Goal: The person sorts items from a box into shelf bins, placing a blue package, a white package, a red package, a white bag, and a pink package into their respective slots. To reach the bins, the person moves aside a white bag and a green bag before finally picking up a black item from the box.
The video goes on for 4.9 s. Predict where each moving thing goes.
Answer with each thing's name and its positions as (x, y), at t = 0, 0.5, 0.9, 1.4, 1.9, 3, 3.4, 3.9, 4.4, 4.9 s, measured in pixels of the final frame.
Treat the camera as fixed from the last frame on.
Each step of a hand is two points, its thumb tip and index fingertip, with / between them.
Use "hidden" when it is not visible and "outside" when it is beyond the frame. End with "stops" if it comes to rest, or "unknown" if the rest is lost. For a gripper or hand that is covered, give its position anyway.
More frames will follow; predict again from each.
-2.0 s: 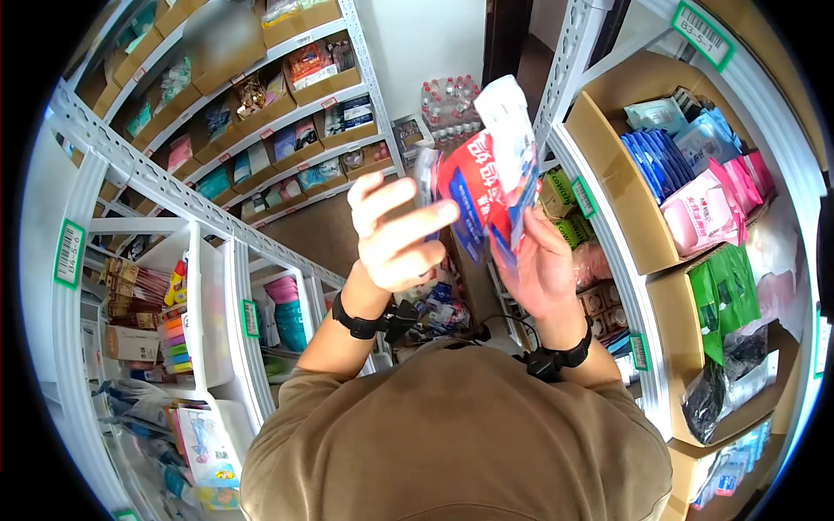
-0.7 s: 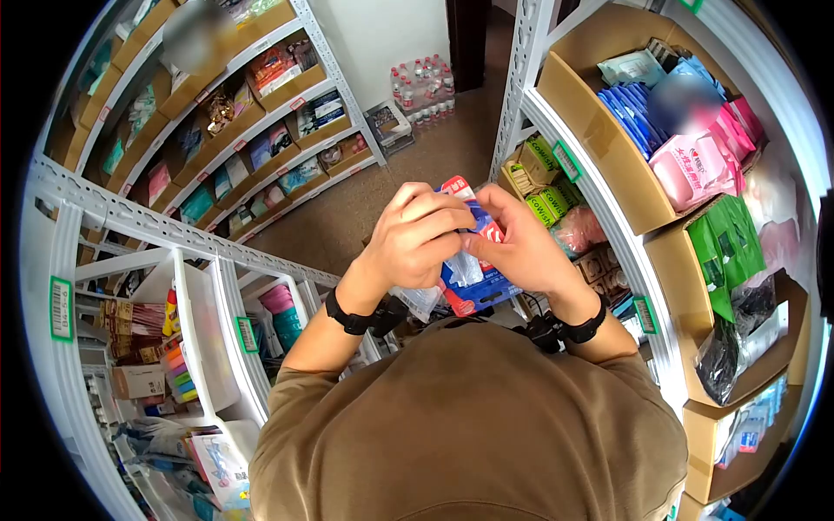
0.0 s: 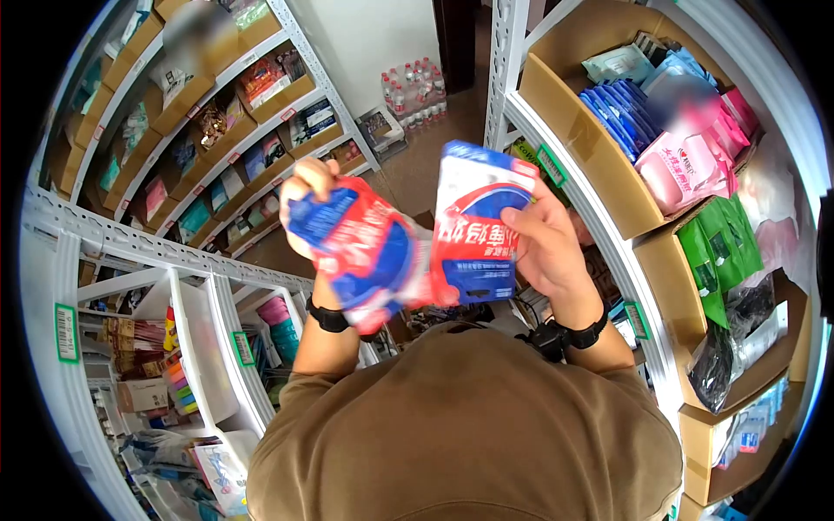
bunch of red and blue floss packets: (417, 247) (414, 256) (403, 253) (366, 273) (448, 219) (513, 233) (533, 291) (552, 317) (607, 363) (674, 504)
left hand: (303, 204)/(315, 200) (356, 199)/(364, 210) (381, 240)/(354, 263) (306, 248)/(303, 247) (353, 212)/(400, 175) (474, 217)/(465, 191) (512, 217)/(516, 207) (543, 307)/(554, 273) (597, 354)/(623, 286) (653, 504)/(692, 458)
right hand: (505, 207)/(501, 167) (556, 196)/(548, 165) (468, 235)/(434, 235) (440, 279)/(406, 238) (487, 261)/(512, 205) (566, 273)/(557, 254) (609, 324)/(616, 285) (591, 310)/(615, 282) (599, 388)/(647, 350) (659, 519)/(692, 512)

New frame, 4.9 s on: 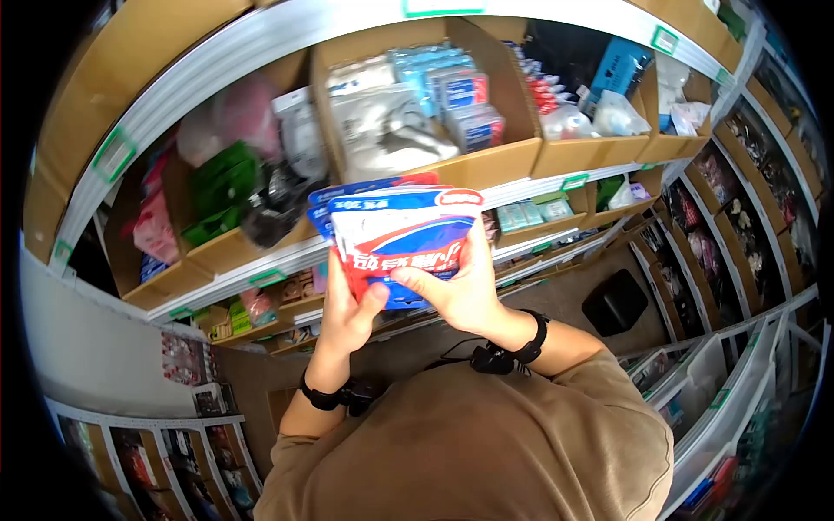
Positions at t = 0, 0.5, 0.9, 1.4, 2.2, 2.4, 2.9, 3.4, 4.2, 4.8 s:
bunch of red and blue floss packets: (401, 241) (568, 173) (608, 140) (589, 64) (512, 92) (508, 102) (500, 102) (519, 99) (540, 99) (545, 100)
left hand: (381, 282)/(354, 223) (567, 212)/(545, 162) (601, 177)/(579, 128) (583, 103)/(550, 108) (583, 119)/(548, 121) (586, 126)/(558, 124) (584, 124)/(550, 104) stops
right hand: (397, 270)/(427, 198) (576, 186)/(590, 153) (606, 157)/(609, 124) (626, 92)/(610, 50) (547, 102)/(517, 63) (545, 109)/(519, 74) (540, 103)/(512, 66) (563, 107)/(537, 85) (522, 61)/(520, 58) (570, 67)/(566, 65)

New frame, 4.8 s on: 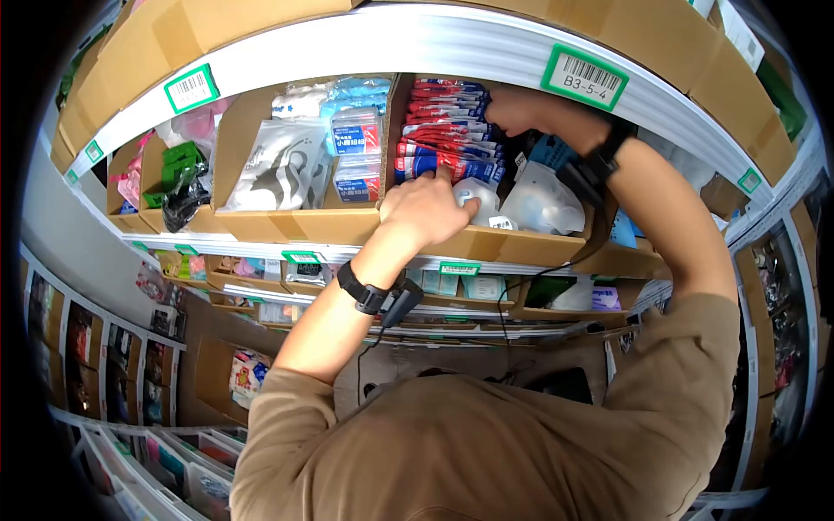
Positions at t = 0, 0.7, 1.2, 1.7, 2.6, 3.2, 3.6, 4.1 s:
white soft package: hidden hidden (241, 403) (241, 403) (241, 403) (238, 399) (196, 369) (104, 313)
left hand: (474, 198)/(438, 177) (377, 258)/(372, 254) (148, 395)/(151, 391) (166, 402)/(169, 402) (241, 392)/(241, 395) (245, 400)/(245, 402) (190, 378)/(193, 378) (107, 336)/(103, 333)
right hand: (492, 124)/(497, 122) (457, 303)/(426, 278) (247, 365)/(237, 360) (191, 359)/(189, 360) (258, 360)/(255, 356) (263, 358)/(263, 360) (206, 359)/(198, 343) (111, 324)/(109, 314)

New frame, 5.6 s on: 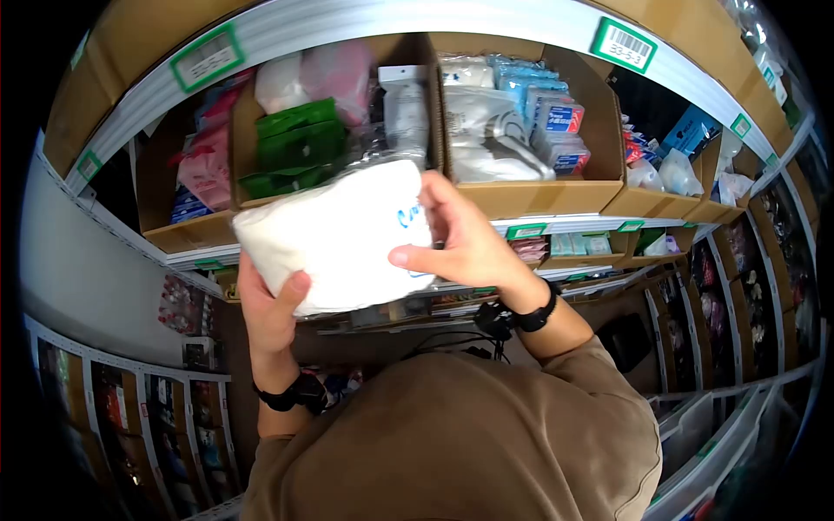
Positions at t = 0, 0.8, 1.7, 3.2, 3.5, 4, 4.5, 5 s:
white soft package: (339, 238) (540, 70) (472, 93) (446, 89) (458, 87) (465, 79) stops
white bag with grey swan print: (489, 134) (495, 145) (491, 161) (498, 137) (499, 134) (502, 129) (513, 132) (490, 178)
left hand: (301, 270)/(275, 217) (512, 103)/(487, 80) (518, 135)/(483, 124) (546, 165)/(509, 147) unknown
right hand: (392, 255)/(400, 199) (569, 53)/(568, 33) (514, 53)/(511, 36) (458, 54)/(454, 44) (455, 47)/(438, 39) (503, 70)/(479, 54) (585, 166)/(566, 160) (539, 277)/(521, 266)

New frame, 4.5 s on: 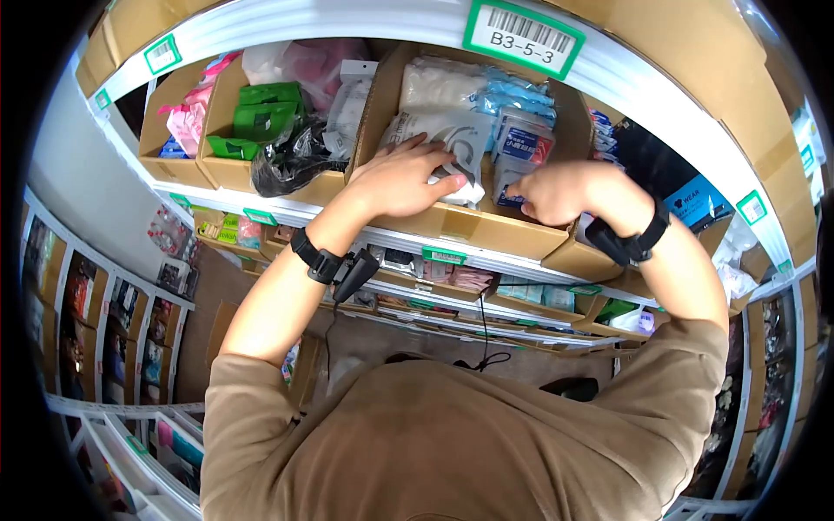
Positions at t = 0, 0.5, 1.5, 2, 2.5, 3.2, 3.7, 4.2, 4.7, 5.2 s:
white Lotso bear bag: hidden hidden (227, 339) (260, 347) (250, 342) (159, 288) (133, 279) (138, 267) (164, 230) (286, 182)
white bag with grey swan print: (443, 146) (422, 157) (422, 157) (422, 157) (422, 157) (422, 157) (422, 157) (422, 157) (422, 157) hidden
left hand: (459, 179)/(448, 154) (274, 301)/(284, 294) (245, 362)/(248, 364) (262, 354)/(258, 364) (248, 346)/(250, 352) (159, 337)/(162, 327) (107, 310)/(107, 296) (113, 306)/(110, 284) (124, 275)/(128, 247) (187, 226)/(191, 199)
right hand: (526, 204)/(511, 192) (364, 303)/(349, 285) (275, 334)/(280, 324) (282, 325)/(281, 319) (282, 324)/(281, 318) (156, 283)/(163, 268) (122, 260)/(124, 235) (125, 264)/(127, 228) (148, 248)/(161, 204) (276, 283)/(281, 250)

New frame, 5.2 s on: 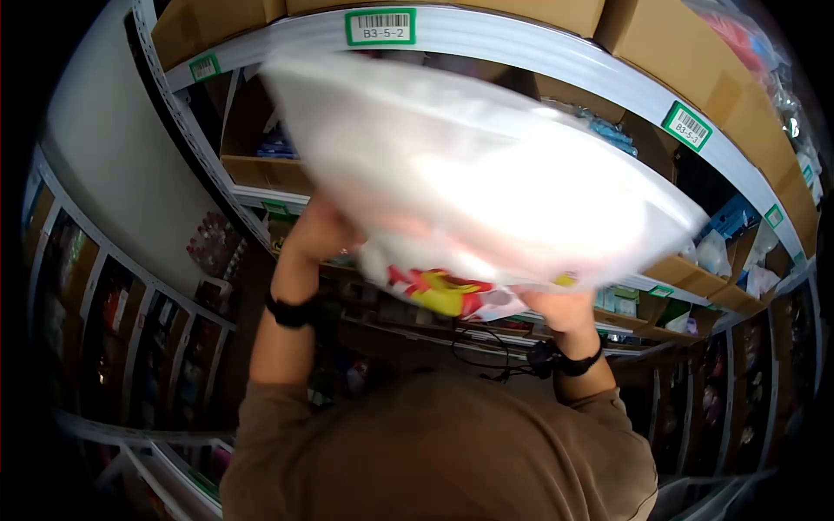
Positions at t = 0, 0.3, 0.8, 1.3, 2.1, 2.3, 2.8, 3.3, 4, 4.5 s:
white Lotso bear bag: (476, 195) (635, 214) (611, 239) (395, 146) (430, 92) (408, 85) (406, 72) (396, 81) (433, 86) (408, 78)
green pouches: hidden hidden hidden hidden (388, 141) (386, 139) (375, 140) (380, 149) (400, 130) (400, 130)
left hand: (370, 226)/(381, 197) (427, 64)/(402, 61) (469, 81)/(468, 75) (440, 132)/(444, 115) (427, 157)/(416, 145) (430, 167)/(414, 146) (430, 166)/(416, 147) (420, 118)/(404, 144) (429, 112)/(412, 95) (402, 146)/(391, 136)
right hand: (505, 284)/(513, 253) (651, 297)/(662, 271) (668, 287)/(677, 256) (471, 139)/(457, 101) (462, 70)/(483, 49) (438, 57)/(466, 40) (425, 50)/(437, 48) (395, 82)/(413, 79) (455, 78)/(461, 63) (446, 132)/(463, 100)

